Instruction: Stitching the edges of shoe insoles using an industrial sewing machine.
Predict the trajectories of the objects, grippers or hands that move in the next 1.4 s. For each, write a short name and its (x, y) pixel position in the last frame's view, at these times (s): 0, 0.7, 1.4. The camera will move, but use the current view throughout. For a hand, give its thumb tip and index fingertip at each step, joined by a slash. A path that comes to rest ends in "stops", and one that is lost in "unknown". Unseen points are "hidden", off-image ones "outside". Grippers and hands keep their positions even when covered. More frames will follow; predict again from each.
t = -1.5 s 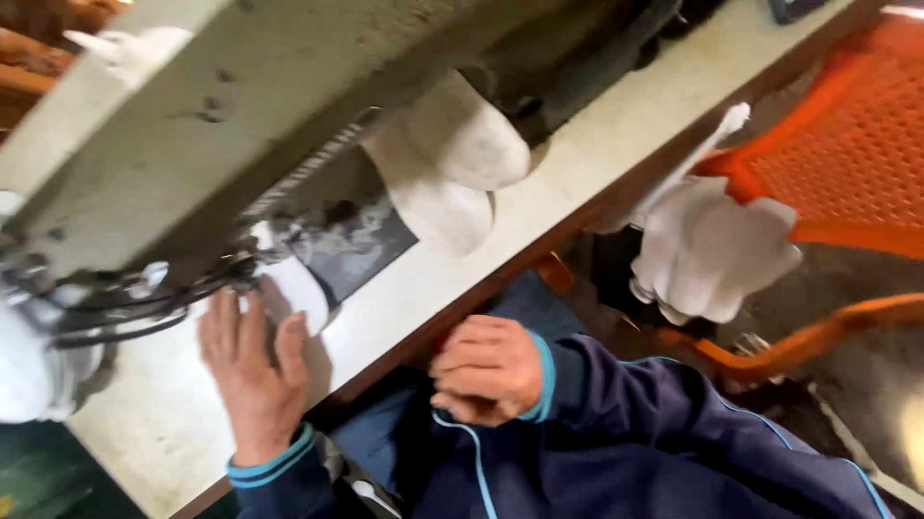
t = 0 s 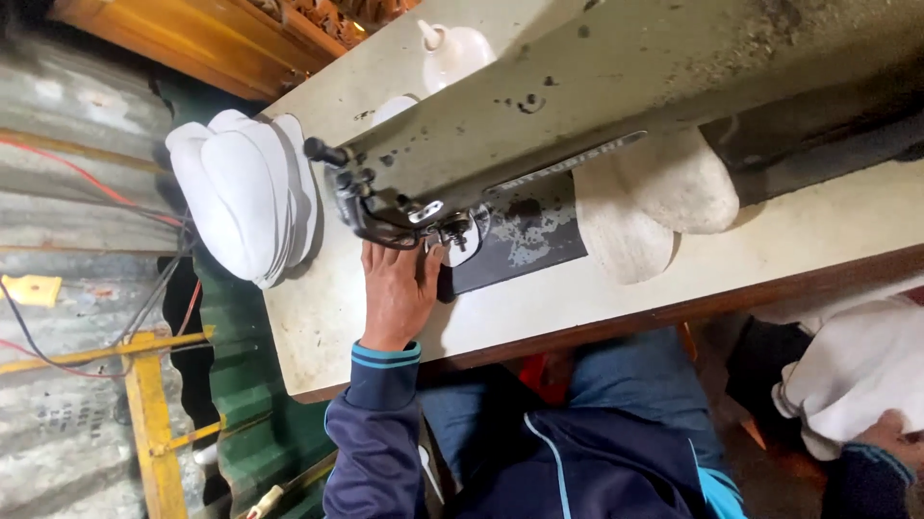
white shoe insole: (437, 209) (395, 193) (376, 176)
white shoe insole: (871, 372) (821, 372) (874, 395)
left hand: (438, 250)/(426, 219) (425, 246)/(417, 223) (422, 236)/(404, 236)
right hand: (906, 410)/outside (813, 405)/(863, 414) (880, 423)/(917, 429)

